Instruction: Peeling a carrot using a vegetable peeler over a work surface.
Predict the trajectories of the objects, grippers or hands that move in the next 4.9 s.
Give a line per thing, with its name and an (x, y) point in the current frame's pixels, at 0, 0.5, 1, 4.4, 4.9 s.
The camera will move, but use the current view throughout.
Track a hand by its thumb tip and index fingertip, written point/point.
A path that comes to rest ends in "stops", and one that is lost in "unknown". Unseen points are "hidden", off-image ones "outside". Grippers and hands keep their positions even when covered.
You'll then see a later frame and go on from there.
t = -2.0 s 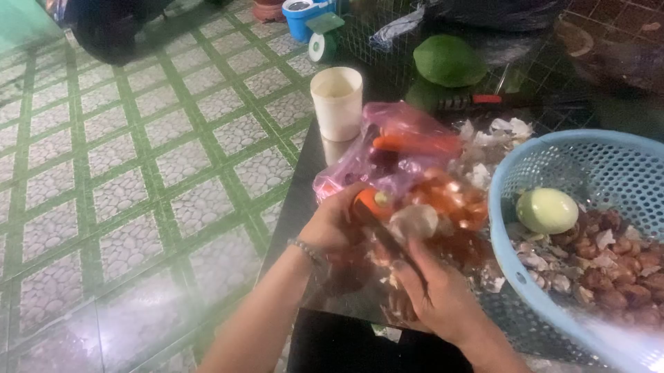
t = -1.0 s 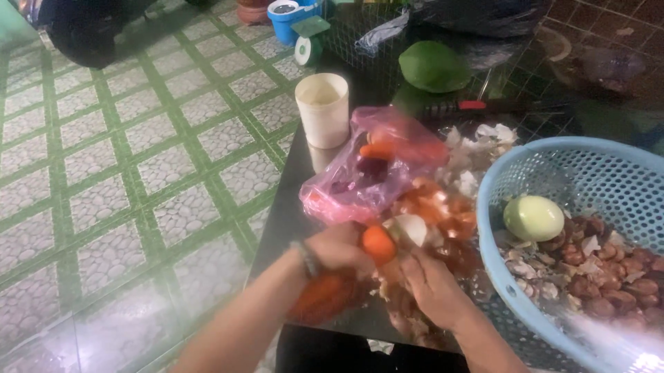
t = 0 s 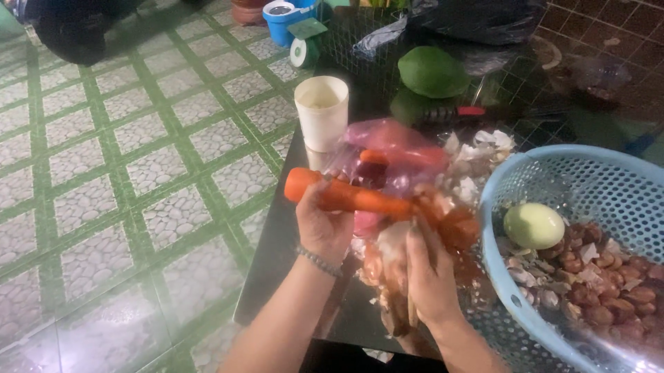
orange carrot: (348, 197) (322, 215) (250, 245) hidden hidden
wooden-handled knife: (414, 238) (386, 225) (336, 261) (465, 239) (465, 239)
blue plastic colander: (588, 257) (588, 257) (588, 257) (611, 272) (638, 242)
left hand: (324, 182)/(325, 174) (304, 208)/(299, 184) (219, 248)/(233, 227) unknown
right hand: (416, 233)/(402, 221) (399, 226)/(374, 246) (350, 278)/(367, 235) outside outside

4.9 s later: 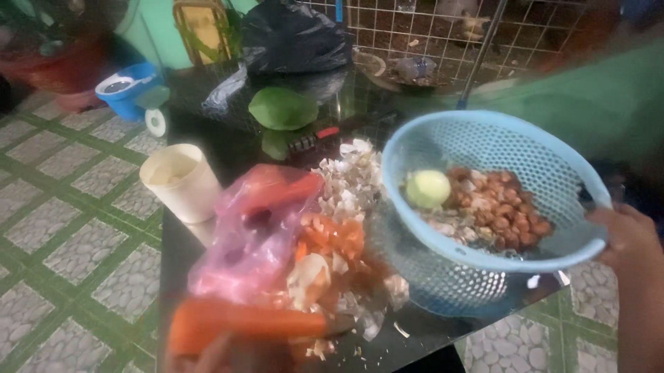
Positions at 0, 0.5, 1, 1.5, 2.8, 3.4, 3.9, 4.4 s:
orange carrot: hidden hidden (319, 274) (309, 276) (306, 289) (294, 283) (306, 271) (298, 276)
metal vegetable peeler: hidden (544, 148) (436, 202) (341, 255) (372, 184) (361, 198) (339, 254) (331, 284)
blue plastic colander: (494, 192) (440, 170) (421, 181) stops
right hand: (591, 214)/(592, 204) (532, 156)/(543, 157) (436, 239)/(447, 228) (321, 288)/(328, 257) (349, 209)/(344, 210) (336, 220)/(329, 222) (324, 282)/(317, 282) (323, 300)/(313, 297)

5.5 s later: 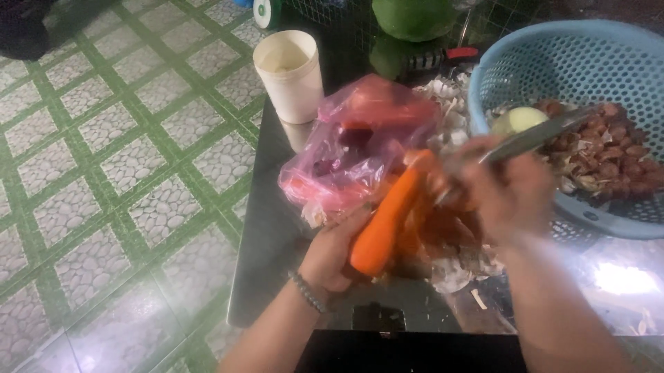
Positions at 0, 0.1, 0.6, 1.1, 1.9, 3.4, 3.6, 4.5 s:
orange carrot: (390, 217) (393, 207) (392, 221) (395, 224) (390, 214) (392, 230) (391, 222) (345, 205)
metal vegetable peeler: (514, 146) (449, 207) (528, 151) (539, 131) (458, 214) (516, 141) (469, 201) (477, 226)
left hand: (364, 211)/(383, 204) (364, 208)/(384, 199) (365, 214)/(391, 215) (368, 220)/(390, 227) (365, 211)/(387, 212) (370, 217)/(399, 215) (369, 217)/(400, 222) (358, 216)/(355, 199)
right hand: (467, 168)/(459, 162) (424, 224)/(415, 219) (476, 167)/(467, 164) (494, 142)/(488, 137) (430, 228)/(422, 220) (478, 159)/(471, 149) (438, 222)/(430, 212) (473, 209)/(447, 204)

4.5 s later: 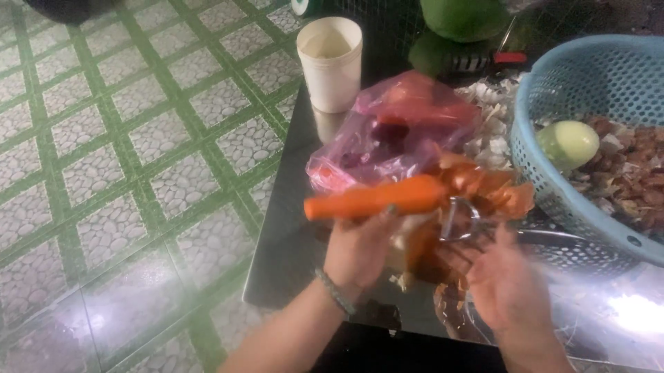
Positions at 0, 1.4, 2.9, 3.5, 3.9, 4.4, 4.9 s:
orange carrot: (378, 199) (414, 244) (416, 238) (411, 241) (411, 234) (402, 246) (401, 251)
metal vegetable peeler: (514, 236) (575, 180) (585, 182) (541, 198) (584, 166) (549, 208) (527, 213)
left hand: (391, 212)/(388, 194) (386, 282)/(415, 233) (390, 277)/(415, 214) (404, 272)/(415, 214) (401, 267)/(408, 212) (393, 257)/(420, 223) (396, 245)/(420, 257)
right hand: (512, 218)/(484, 210) (525, 190)/(514, 188) (542, 187)/(531, 188) (501, 212)/(495, 205) (540, 176)/(531, 173) (510, 212)/(506, 208) (486, 218)/(480, 217)

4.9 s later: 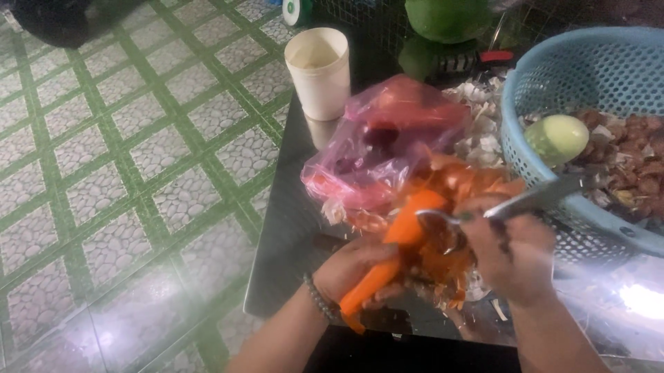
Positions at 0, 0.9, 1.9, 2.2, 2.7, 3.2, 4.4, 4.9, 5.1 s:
orange carrot: (393, 251) (394, 257) (394, 250) (408, 248) (568, 159) (619, 198) stops
orange carrot: hidden hidden hidden hidden hidden hidden (343, 121) (379, 176) (339, 196)
wooden-handled knife: hidden hidden hidden hidden hidden hidden (364, 251) (390, 258) (400, 260)
metal vegetable peeler: (514, 206) (521, 207) (537, 208) (581, 192) (537, 227) (570, 256) (595, 291) (575, 276) (549, 285)
left hand: (388, 246)/(413, 256) (391, 239)/(416, 217) (381, 231)/(420, 241) (391, 230)/(429, 239) (606, 160)/(591, 163) (446, 136)/(428, 148) (364, 146)/(342, 111) (401, 195)/(382, 141) (364, 202)/(344, 172)
right hand: (474, 214)/(468, 213) (489, 211)/(482, 214) (496, 208)/(494, 203) (523, 197)/(516, 195) (489, 228)/(477, 239) (510, 242)/(504, 226) (548, 275)/(544, 247) (574, 275)/(569, 251) (423, 272)/(417, 254)

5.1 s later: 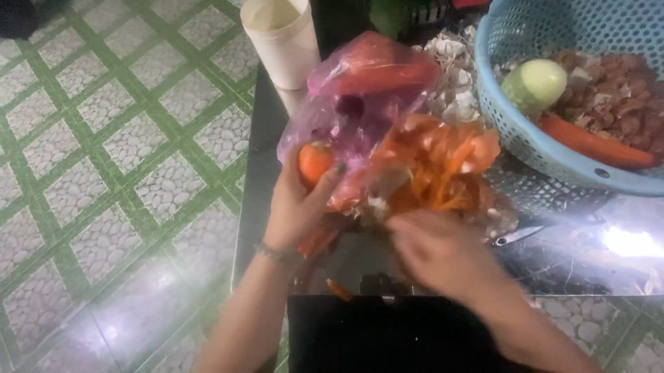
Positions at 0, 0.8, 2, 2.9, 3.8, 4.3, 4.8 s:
orange carrot: (316, 171) (322, 191) (324, 164) (326, 151) (309, 200) (298, 173) (339, 171)
wooden-handled knife: (386, 230) (409, 163) (420, 167) (404, 146) (400, 153) (355, 222) (382, 232)
metal vegetable peeler: (524, 232) (524, 232) (524, 232) (524, 232) (524, 232) (524, 232) (560, 220)
left hand: (342, 174)/(320, 146) (347, 204)/(336, 168) (330, 150)/(323, 124) (272, 160)/(283, 128) (286, 227)/(314, 205) (286, 194)/(297, 182) (309, 180)/(341, 180)
right hand: (408, 239)/(401, 222) (401, 191)/(397, 179) (420, 167)/(409, 139) (415, 149)/(393, 147) (387, 167)/(391, 135) (357, 241)/(345, 211) (538, 244)/(537, 224)

